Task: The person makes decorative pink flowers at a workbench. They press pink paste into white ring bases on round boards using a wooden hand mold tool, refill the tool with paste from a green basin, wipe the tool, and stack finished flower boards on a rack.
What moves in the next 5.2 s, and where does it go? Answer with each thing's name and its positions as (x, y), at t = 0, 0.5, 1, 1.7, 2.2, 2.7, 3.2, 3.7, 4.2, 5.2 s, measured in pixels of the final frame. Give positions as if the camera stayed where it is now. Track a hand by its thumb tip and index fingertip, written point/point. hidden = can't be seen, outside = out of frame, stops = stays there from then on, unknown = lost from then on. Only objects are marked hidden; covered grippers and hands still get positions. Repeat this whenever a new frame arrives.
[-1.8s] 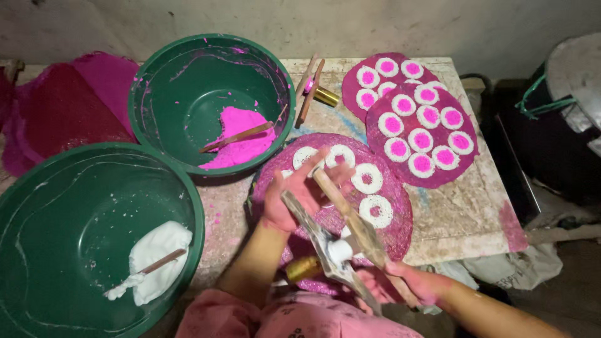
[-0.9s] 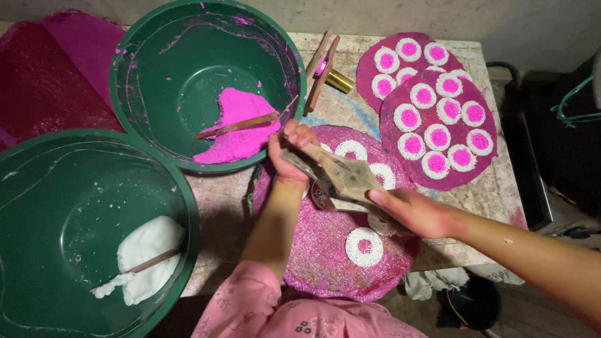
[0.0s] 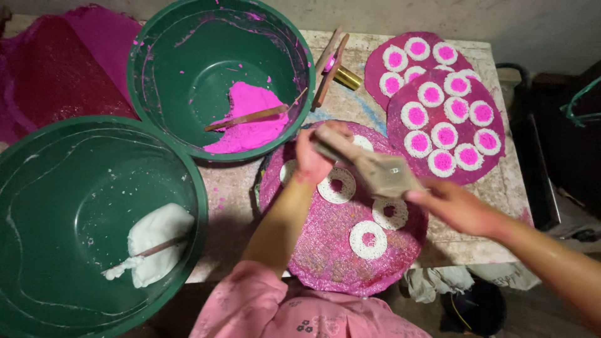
large wooden press with brass nozzle and white residue: (383, 177) (461, 188) (475, 221) (363, 240) (340, 221) (341, 208) (403, 219) (455, 223) (310, 295) (63, 326)
thin ring mold: (336, 185) (341, 188) (336, 230) (327, 239) (327, 239) (327, 239) (327, 239) (299, 223) (288, 210) (288, 210)
left hand: (315, 122)/(336, 124) (331, 205)/(359, 157) (327, 257)/(323, 200) (290, 174)/(325, 167) (268, 166)/(278, 182) (274, 151)/(281, 168) (326, 208)/(326, 191) (313, 242)/(285, 201) (301, 289)/(300, 259) outside
right hand: (414, 195)/(412, 190) (502, 232)/(451, 230) (513, 267)/(472, 266) (401, 251)/(393, 280) (361, 237)/(367, 244) (361, 223)/(368, 222) (435, 238)/(424, 248) (486, 264)/(440, 256) (356, 337)/(356, 284) (143, 249)/(121, 247)

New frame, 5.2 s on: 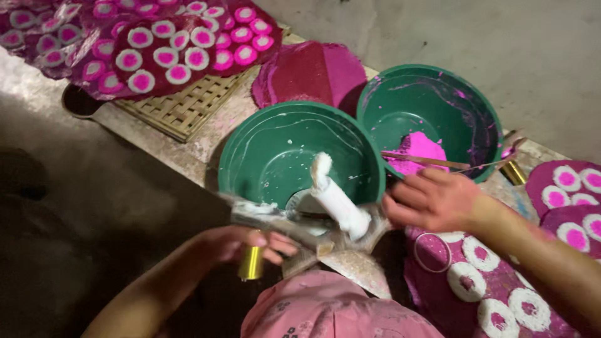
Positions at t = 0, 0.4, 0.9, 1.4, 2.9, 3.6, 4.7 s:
large wooden press with brass nozzle and white residue: (305, 227) (265, 183) (259, 171) (249, 190) (297, 215) (276, 186) (237, 149)
wooden spatula with white paste: (317, 220) (317, 220) (309, 213) (302, 207) (313, 208) (326, 187) (302, 205)
left hand: (270, 248)/(295, 247) (266, 202)/(266, 195) (280, 180)/(265, 155) (263, 186)/(240, 170) (312, 225)/(310, 192) (292, 192)/(279, 158) (256, 159)/(251, 144)
right hand: (392, 208)/(389, 198) (308, 193)/(301, 158) (279, 179)/(273, 167) (319, 214)/(320, 209) (330, 227)/(325, 216) (380, 204)/(359, 187) (319, 219)/(310, 209)

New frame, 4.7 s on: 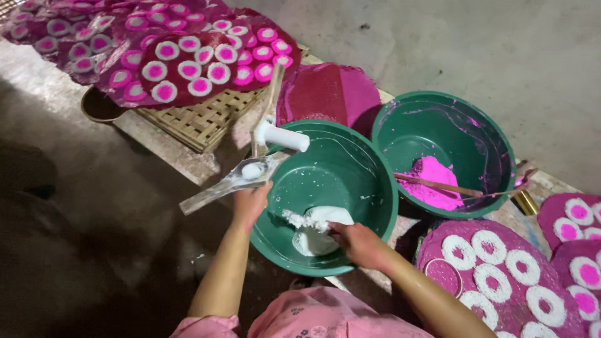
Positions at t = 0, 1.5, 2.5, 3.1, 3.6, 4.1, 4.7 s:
large wooden press with brass nozzle and white residue: (255, 164) (522, 314) (489, 276) (511, 303) outside outside outside
thin ring mold: (442, 279) (442, 279) (442, 279) (442, 279) (449, 287) outside (451, 331)
wooden spatula with white paste: (315, 223) (321, 242) stops
left hand: (274, 176)/(270, 161) (443, 213)/(511, 224) (433, 199)/(440, 215) (438, 230)/(457, 235) (457, 311)/(454, 260) outside/(460, 309) outside
right hand: (332, 239)/(323, 229) outside (517, 296)/(512, 313) (555, 326)/outside outside outside outside

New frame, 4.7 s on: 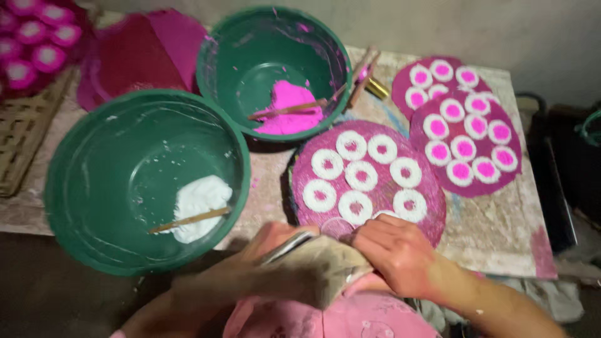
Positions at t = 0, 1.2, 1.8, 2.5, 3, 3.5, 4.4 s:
large wooden press with brass nozzle and white residue: (315, 268) (138, 203) (91, 229) (146, 212) (124, 206) (159, 198) (84, 166)
wooden spatula with white paste: (191, 220) (191, 220) (182, 209) (168, 189) (148, 195) (153, 189) (159, 181)
left hand: (321, 281)/(320, 259) (142, 231)/(162, 222) (118, 220)/(85, 212) (157, 215)/(124, 184) (147, 209)/(136, 189) (178, 212)/(163, 182) (124, 171)/(46, 141)
right hand: (351, 292)/(363, 249) (175, 160)/(148, 141) (207, 196)/(208, 193) (198, 183)/(191, 171) (194, 188)/(176, 180) (181, 208)/(172, 202) (181, 194)/(167, 177)

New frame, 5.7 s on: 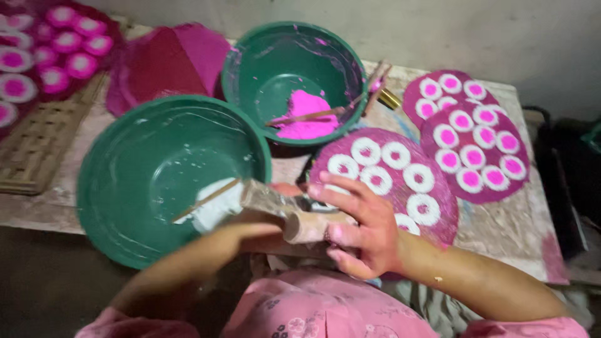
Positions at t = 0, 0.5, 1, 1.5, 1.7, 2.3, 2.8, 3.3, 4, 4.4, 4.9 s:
large wooden press with brass nozzle and white residue: (296, 214) (429, 196) (438, 181) (373, 198) (360, 192) (356, 183) (350, 196) (469, 175) (492, 237) (505, 201) (482, 227)
thin ring mold: (352, 236) (352, 236) (352, 236) (352, 236) (352, 236) (352, 236) (352, 236) (334, 212) (280, 228) (284, 224) (287, 218)
left hand: (310, 239)/(313, 203) (323, 215)/(301, 183) (317, 174)/(314, 155) (303, 150)/(320, 154) (286, 152)/(298, 155) (290, 145)/(300, 150) (283, 160)/(294, 165) (344, 235)/(323, 189) (293, 237)/(272, 211) (299, 235)/(275, 210) (304, 226)/(290, 201)
right hand: (327, 247)/(324, 223) (444, 276)/(412, 235) (459, 244)/(419, 227) (413, 218)/(392, 239) (395, 201)/(393, 236) (380, 201)/(382, 211) (378, 210)/(383, 235) (516, 224)/(465, 217) (477, 268)/(511, 270) (485, 202)/(508, 192) (370, 77)/(367, 82)

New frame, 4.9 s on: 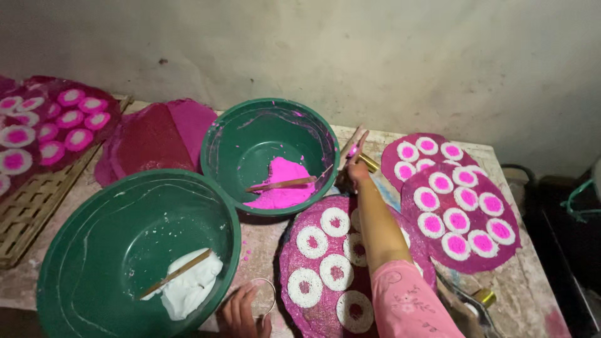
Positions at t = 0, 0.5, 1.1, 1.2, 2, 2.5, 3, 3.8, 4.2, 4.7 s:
small wooden press with brass nozzle and pink residue: (355, 153) (395, 177) (331, 267) (325, 269) (360, 258) (349, 255) outside (219, 229) (224, 172) (244, 182)
left hand: (272, 308)/(256, 280) (299, 260)/(291, 222) (269, 220)/(274, 236) (267, 222)/(271, 239) (301, 205)/(307, 222) (295, 201)/(302, 216) outside (181, 251)/(208, 257) (228, 176)/(225, 169) (224, 168)/(235, 163)
right hand: (339, 150)/(339, 153) (431, 207)/(397, 215) (347, 282)/(350, 299) (340, 283)/(347, 299) (375, 271)/(381, 279) (365, 268)/(368, 270) outside/(329, 333) (268, 177)/(251, 168) (275, 179)/(275, 169) (298, 198)/(300, 198)

